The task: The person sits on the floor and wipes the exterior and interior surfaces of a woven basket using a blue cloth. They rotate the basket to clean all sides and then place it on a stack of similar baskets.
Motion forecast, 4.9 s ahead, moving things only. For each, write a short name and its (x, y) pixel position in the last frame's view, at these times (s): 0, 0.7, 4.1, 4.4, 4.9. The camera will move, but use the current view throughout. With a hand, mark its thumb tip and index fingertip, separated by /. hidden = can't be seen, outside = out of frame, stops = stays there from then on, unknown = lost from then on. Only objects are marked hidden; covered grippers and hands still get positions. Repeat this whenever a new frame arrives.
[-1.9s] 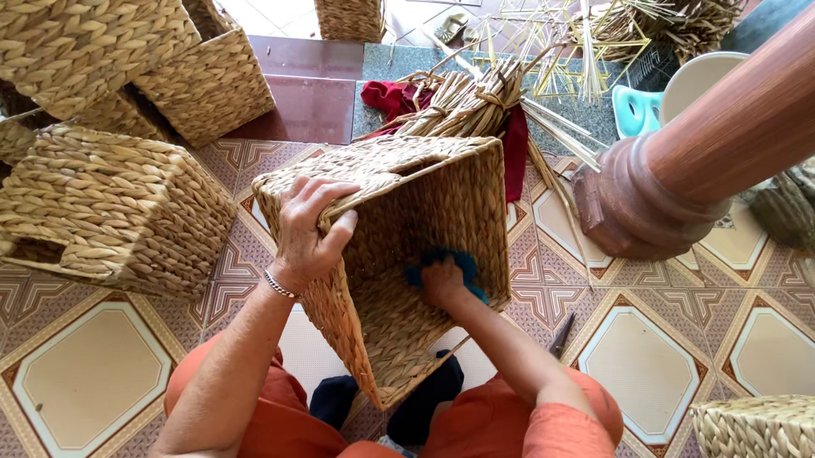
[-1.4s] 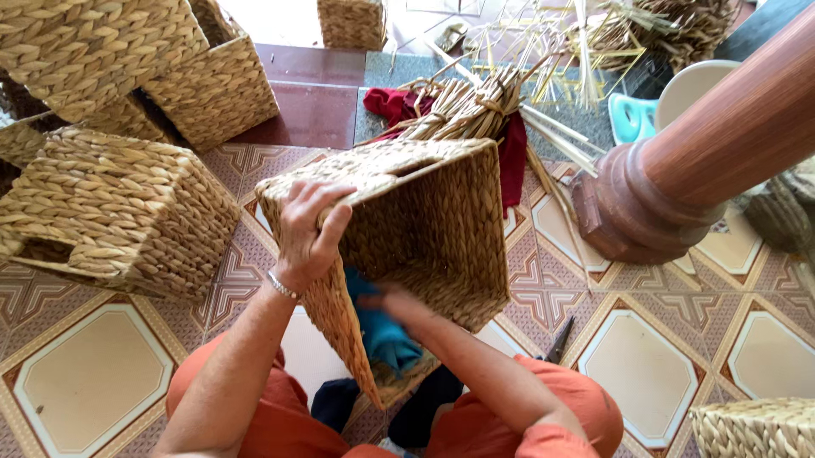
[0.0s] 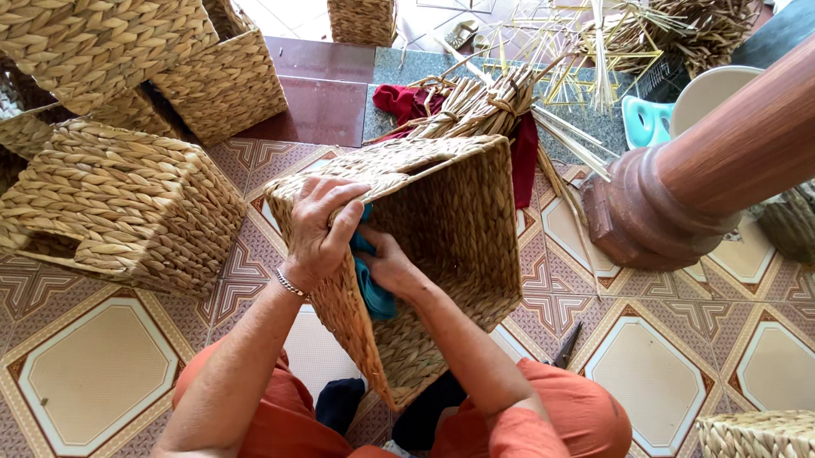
blue cloth: (371, 274) (572, 257) outside outside (636, 438)
small woven basket: hidden hidden outside outside (718, 316)
left hand: (358, 204)/(364, 188) (363, 186)/(356, 149) (484, 234)/(503, 210) (633, 383)/(696, 322) (608, 378)/(614, 348)
right hand: (353, 256)/(342, 232) (563, 264)/(568, 251) outside outside (634, 444)/(653, 429)

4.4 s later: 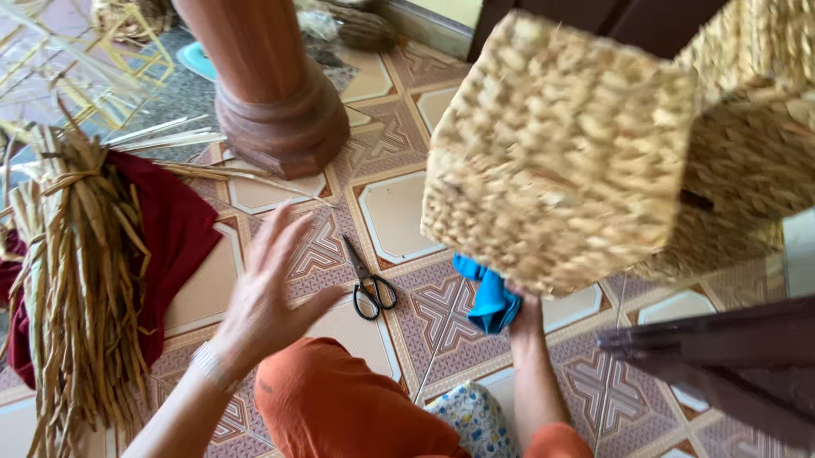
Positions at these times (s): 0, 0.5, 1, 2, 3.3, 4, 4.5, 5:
blue cloth: (488, 293) (446, 258) (450, 186) (343, 111) (179, 277) (241, 339) (99, 349) (134, 261)
small woven basket: (560, 155) (387, 142) (410, 82) (330, 153) (179, 304) (179, 336) (153, 330) (158, 344)
left hand: (339, 296)/(306, 221) (377, 267)/(368, 238) (289, 292)/(289, 283) (247, 319)/(252, 310) (115, 374)/(97, 364) (31, 415)/(53, 386) (5, 398)/(55, 362) (41, 382)/(69, 357)
right hand: (512, 277)/(513, 259) (447, 265)/(448, 240) (453, 182)/(454, 162) (364, 95)/(347, 90) (210, 309)/(185, 290) (261, 360)/(230, 361) (141, 389)/(92, 397) (171, 280)/(125, 287)

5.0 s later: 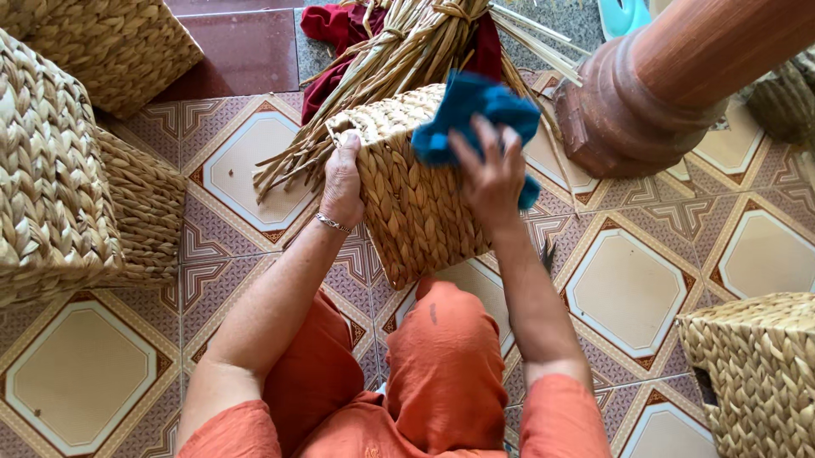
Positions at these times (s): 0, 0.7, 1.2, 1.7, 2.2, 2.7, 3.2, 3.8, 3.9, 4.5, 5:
blue cloth: (476, 125) (545, 229) (498, 210) (453, 229) (464, 168) (497, 111) (467, 200) (475, 216) (490, 201) (553, 151) (555, 173)
small woven basket: (414, 184) (456, 179) (463, 178) (472, 184) (462, 212) (442, 210) (447, 199) (450, 193) (448, 195) (446, 206) (450, 185)
left hand: (349, 135)/(365, 135) (405, 163)/(413, 166) (429, 181)/(432, 199) (418, 168)/(417, 169) (408, 154)/(420, 179) (423, 161)/(431, 184) (416, 159)/(418, 174) (407, 159)/(405, 170) (411, 161)/(408, 174) (411, 185)/(406, 188) (399, 154)/(406, 177)
right hand: (473, 159)/(455, 136) (542, 238)/(560, 225) (488, 229)/(477, 213) (454, 257)/(438, 236) (459, 188)/(456, 170) (492, 119)/(499, 98) (472, 234)/(467, 206) (487, 242)/(479, 221) (499, 212)/(500, 190) (545, 154)/(547, 144) (549, 180)/(568, 167)

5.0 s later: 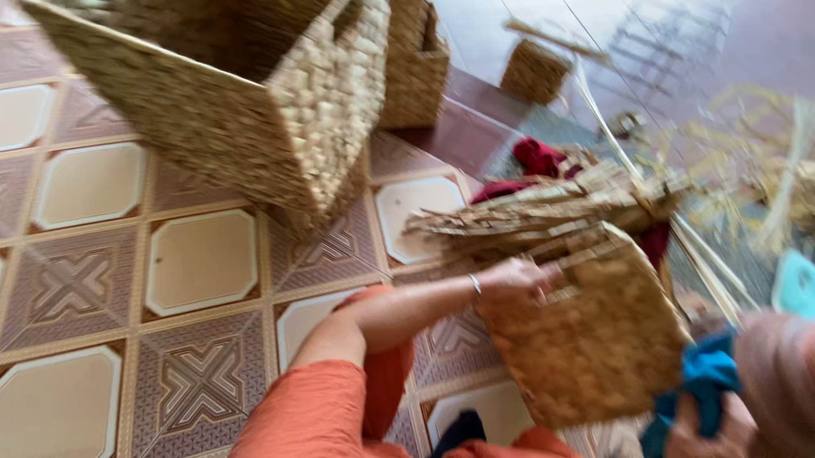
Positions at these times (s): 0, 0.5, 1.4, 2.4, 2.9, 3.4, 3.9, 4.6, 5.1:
blue cloth: (697, 384) (589, 385) (629, 300) (625, 301) (601, 308) (505, 353) (575, 342) (571, 279) (626, 318)
small woven basket: (583, 324) (552, 309) (546, 326) (537, 334) (531, 312) (551, 309) (543, 310) (547, 332) (534, 322)
left hand: (554, 272)/(543, 292) (530, 250)/(511, 265) (511, 263)/(504, 284) (505, 267)/(500, 284) (499, 252)/(498, 269) (499, 239)/(492, 258) (500, 234)/(484, 257) (502, 254)/(491, 274) (500, 249)/(490, 269)
right hand: (686, 386)/(715, 387) (598, 416)/(609, 389) (602, 317)/(629, 294) (619, 318)/(632, 295) (604, 344)/(595, 318) (521, 387)/(506, 355) (575, 379)/(572, 346) (568, 320)/(554, 287) (626, 347)/(632, 317)

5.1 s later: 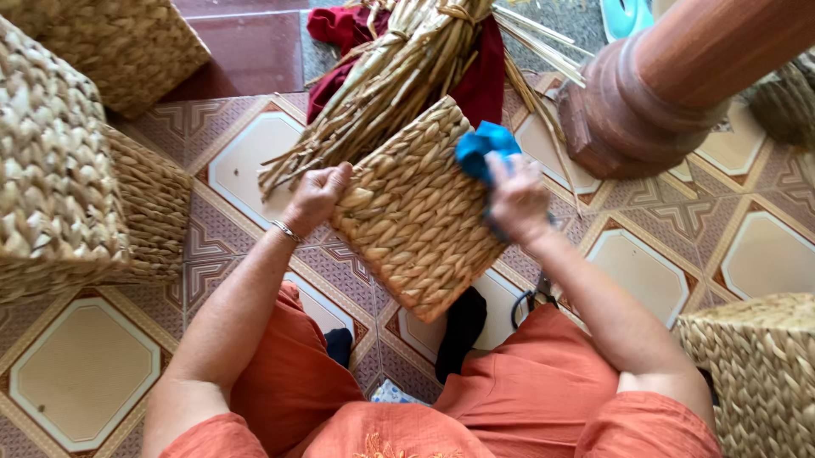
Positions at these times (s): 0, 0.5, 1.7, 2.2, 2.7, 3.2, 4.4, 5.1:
blue cloth: (488, 155) (515, 177) (464, 195) (502, 175) (460, 135) (378, 220) (414, 240) (414, 128)
small woven basket: (420, 210) (415, 195) (422, 189) (415, 197) (418, 203) (428, 188) (420, 181) (423, 210)
left hand: (347, 165)/(353, 188) (338, 159)/(346, 177) (376, 162)/(374, 198) (376, 181)/(374, 192) (357, 176)/(364, 194) (338, 156)/(345, 184) (333, 159)/(343, 180) (329, 159)/(362, 184)
right hand: (501, 181)/(492, 151) (531, 202)/(516, 189) (481, 217)/(460, 200) (513, 192)/(505, 171) (486, 153)/(465, 138) (399, 240)/(372, 224) (431, 274)/(407, 253) (433, 148)/(418, 129)

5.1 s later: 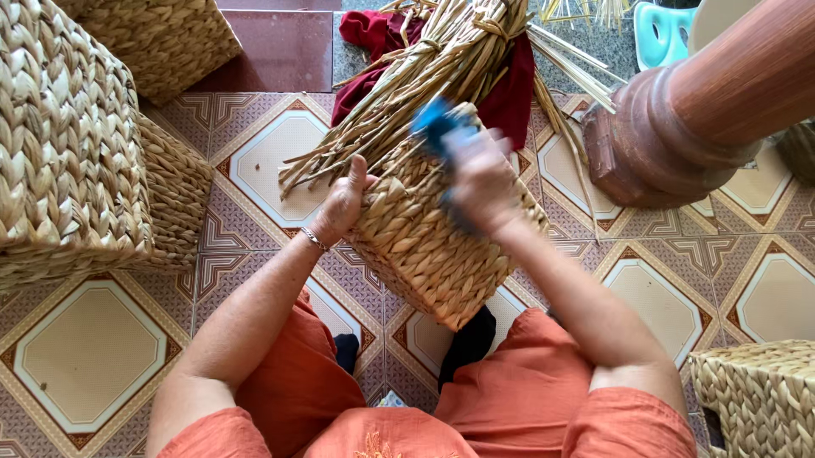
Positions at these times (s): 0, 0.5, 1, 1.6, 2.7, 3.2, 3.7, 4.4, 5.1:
blue cloth: (443, 137) (490, 125) (429, 231) (426, 263) (545, 296) (557, 245) (461, 281) (467, 297) (448, 297)
small woven basket: (443, 219) (439, 215) (437, 199) (437, 190) (457, 246) (437, 189) stops
left hand: (356, 161)/(384, 188) (386, 175)/(391, 188) (360, 164)/(367, 179) (357, 155)/(361, 179) (402, 215)/(411, 212) (379, 180)/(378, 133) (376, 173)/(371, 146) (357, 150)/(376, 151) (341, 152)/(381, 161)
right hand: (460, 158)/(447, 138) (498, 140)/(493, 115) (447, 253)/(427, 237) (448, 284)/(423, 270) (532, 248)/(522, 240) (557, 224)/(554, 211) (469, 303)/(455, 285) (470, 307)/(458, 289) (467, 318)/(430, 304)

